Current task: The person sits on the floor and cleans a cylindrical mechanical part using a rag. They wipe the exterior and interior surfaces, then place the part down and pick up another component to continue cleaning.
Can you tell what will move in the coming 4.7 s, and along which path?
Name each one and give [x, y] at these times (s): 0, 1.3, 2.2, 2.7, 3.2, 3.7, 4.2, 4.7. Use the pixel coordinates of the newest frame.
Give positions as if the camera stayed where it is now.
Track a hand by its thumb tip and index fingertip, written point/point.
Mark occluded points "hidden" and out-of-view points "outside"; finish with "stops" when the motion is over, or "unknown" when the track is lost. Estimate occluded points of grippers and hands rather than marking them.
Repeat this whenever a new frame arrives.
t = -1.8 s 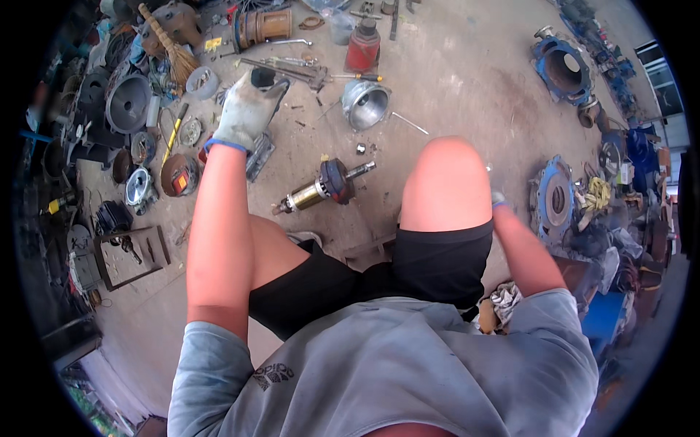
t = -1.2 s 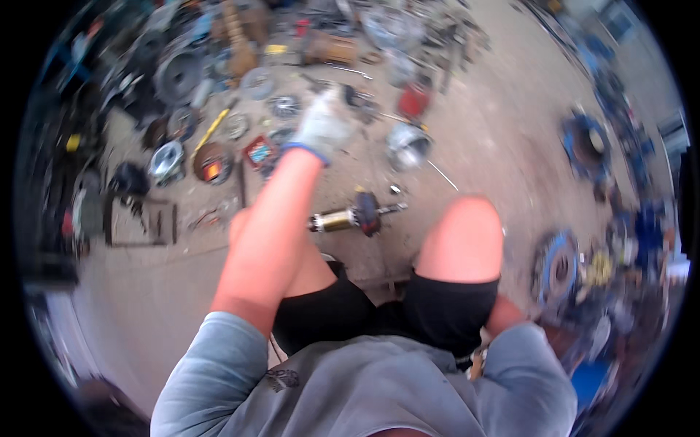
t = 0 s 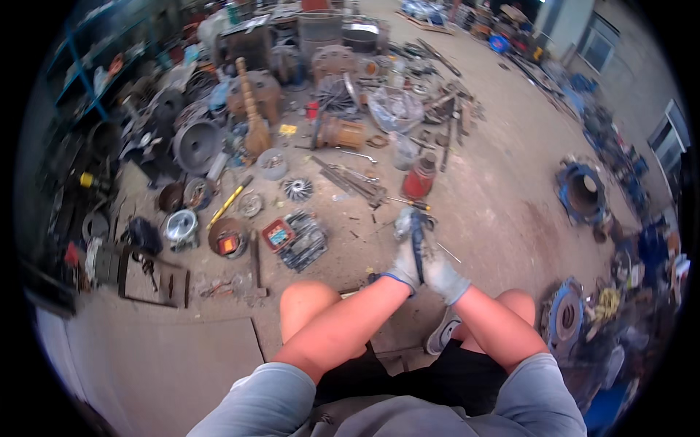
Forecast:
silver bowl-shaped metal housing: [406, 223] [407, 238] [421, 234] [407, 240] stops
small shiny metal ring seal: [406, 273] [406, 273] [406, 273] [402, 272] [389, 275] [360, 215] stops
left hand: [413, 220]/[431, 213] [388, 237]/[391, 236] [408, 236]/[414, 228] [392, 269]/[382, 265] [393, 279]/[388, 272] [381, 237]/[374, 233] [443, 249]/[446, 229] [428, 251]/[435, 226]
right hand: [416, 245]/[421, 219] [411, 288]/[403, 279] [397, 274]/[394, 270] [405, 317]/[410, 310] [430, 308]/[426, 304] [426, 294]/[422, 295] [436, 208]/[432, 202] [445, 201]/[426, 202]

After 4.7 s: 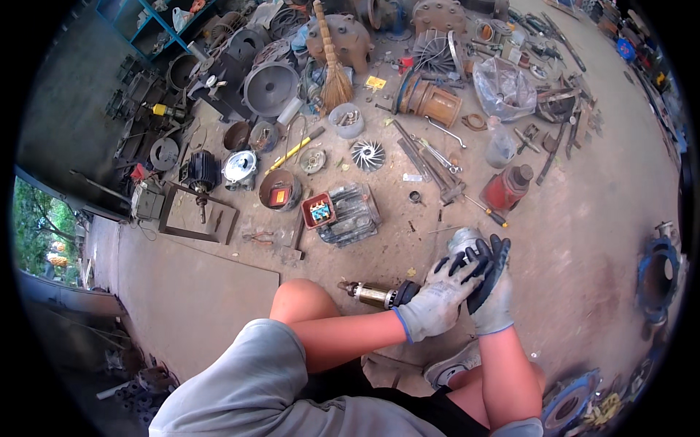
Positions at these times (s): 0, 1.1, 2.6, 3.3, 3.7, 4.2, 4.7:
silver bowl-shaped metal housing: [464, 241] [451, 247] [648, 284] [659, 206] [666, 157] [648, 94] [630, 58]
left hand: [458, 303]/[481, 275] [426, 275]/[432, 275] [657, 270]/[659, 273] [666, 209]/[655, 202] [668, 156]/[657, 154] [651, 94]/[641, 91] [634, 61]/[627, 59]
right hand: [509, 249]/[488, 235] [486, 294]/[489, 288] unknown

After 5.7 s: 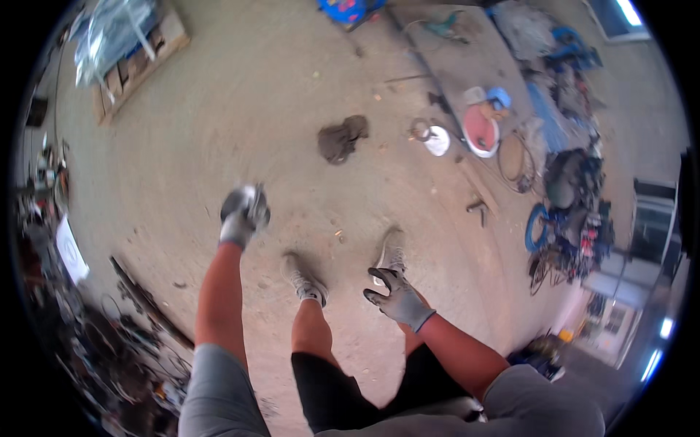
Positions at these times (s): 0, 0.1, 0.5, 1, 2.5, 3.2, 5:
silver bowl-shaped metal housing: [246, 206] [252, 183] [277, 195] [273, 202] stops
dirty brown rag: [341, 139] [341, 139] [341, 139] [348, 120] [304, 209] [297, 213] [264, 218]
left hand: [247, 205]/[249, 200] [258, 194]/[261, 187] [285, 215]/[284, 215] [256, 200]/[240, 189] [313, 226]/[296, 205] [285, 231]/[275, 216] [288, 232]/[271, 217]
right hand: [367, 295]/[374, 268] [357, 275]/[364, 251] [338, 165]/[350, 139] [359, 115]/[366, 112] [309, 208]/[295, 191] [290, 205]/[278, 211] [263, 215]/[257, 213]

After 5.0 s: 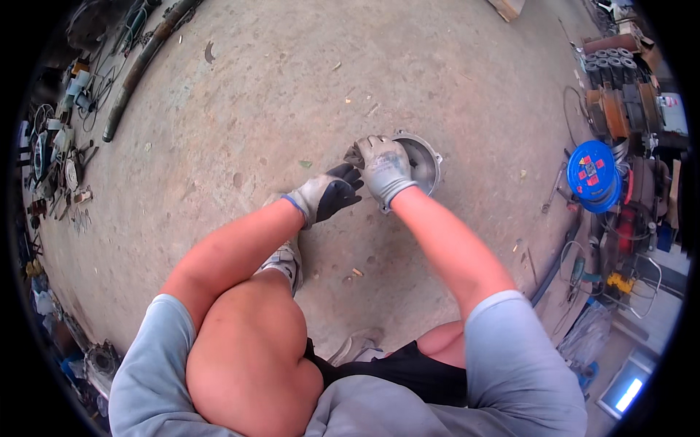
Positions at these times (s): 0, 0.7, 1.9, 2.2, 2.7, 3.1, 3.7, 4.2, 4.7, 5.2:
silver bowl-shaped metal housing: [413, 164] [413, 164] [406, 174] [408, 174] [410, 174] [406, 174] [402, 173] [405, 169] [412, 171] [406, 171]
dirty brown rag: [357, 156] [419, 200] [423, 139] [419, 153] [413, 205] [427, 163] [432, 175] [389, 207] [379, 166] [400, 195]
left hand: [348, 200]/[362, 168] [355, 181]/[356, 167] [368, 198]/[373, 137] [365, 196]/[371, 135] [363, 194]/[371, 136] [364, 196]/[373, 135] [362, 192]/[372, 136] [366, 194]/[367, 134] [357, 182]/[368, 148] [371, 204]/[367, 138]
right hand: [369, 155]/[369, 144] [422, 211]/[416, 198] [414, 147]/[415, 139] [424, 152]/[424, 140] [411, 215]/[428, 198] [434, 173]/[439, 161] [429, 183]/[437, 169] [396, 210]/[411, 187] [376, 177]/[389, 161] [403, 209]/[391, 196]

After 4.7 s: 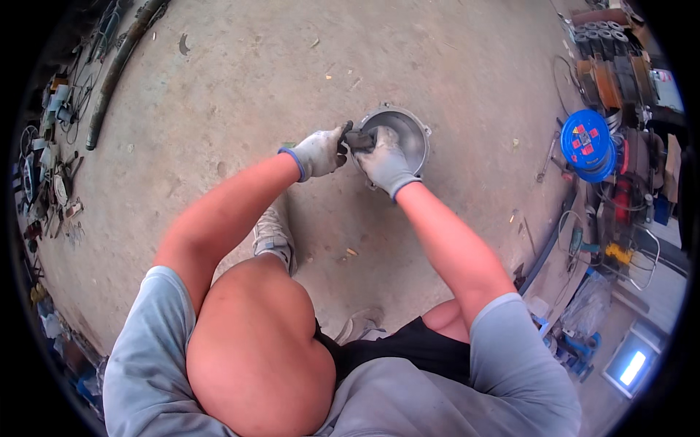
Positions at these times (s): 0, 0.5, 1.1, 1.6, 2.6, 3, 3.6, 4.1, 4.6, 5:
dirty brown rag: [360, 140] [385, 168] [381, 131] [386, 148] [388, 165] [405, 132] [381, 168] [439, 136] [386, 182] [379, 127]
left hand: [339, 158]/[347, 122] [355, 180]/[345, 112] [354, 170]/[349, 114] [351, 169]/[348, 115] [351, 167]/[348, 113] [356, 171]/[361, 115] [350, 161]/[358, 117] [356, 169]/[358, 115] [354, 165]/[358, 117] [353, 162]/[358, 113]
right hand: [359, 151]/[371, 133] [389, 182]/[375, 169] [381, 149]/[377, 140] [383, 146]/[391, 148] [387, 146]/[398, 146] [377, 160]/[370, 149] [389, 143]/[395, 133] [399, 146]/[400, 134] [366, 148]/[366, 153] [388, 121]/[390, 113]

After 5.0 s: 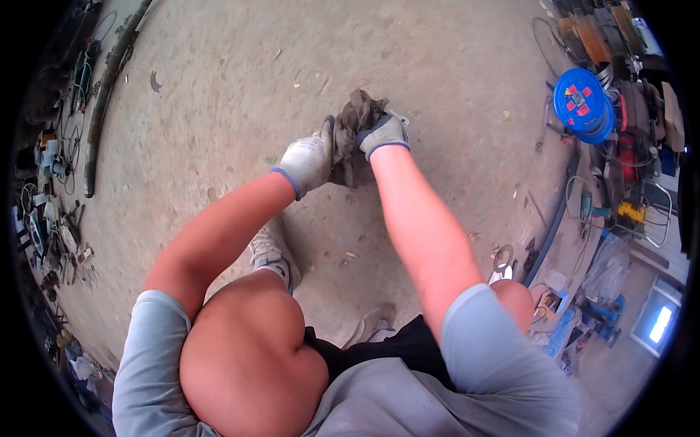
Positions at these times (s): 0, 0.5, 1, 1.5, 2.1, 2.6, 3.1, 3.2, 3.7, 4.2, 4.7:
silver bowl-shaped metal housing: [372, 142] [360, 145] [360, 145] [360, 145] [360, 145] [360, 145] [360, 145] [360, 145] [360, 145] [359, 144] [356, 148]
dirty brown rag: [354, 127] [511, 158] [465, 213] [419, 231] [388, 182] [422, 202] [397, 217] [397, 218] [354, 143] [352, 132] [450, 178]
left hand: [331, 169]/[326, 119] [325, 171]/[296, 121] [410, 244]/[416, 147] [399, 219]/[407, 198] [367, 194]/[375, 166] [363, 177]/[337, 126] [398, 242]/[411, 210] [394, 243]/[410, 225] [354, 226]/[357, 194] [340, 191]/[341, 172] [340, 198]/[341, 168]
right hand: [362, 119]/[363, 110] [537, 161]/[532, 153] [500, 234]/[500, 200] [472, 241]/[469, 208] [442, 229]/[478, 168] [427, 222]/[426, 205] [421, 242]/[447, 194] [399, 258]/[429, 204] [356, 148]/[351, 127] [357, 135]/[356, 126] [458, 169]/[449, 175]

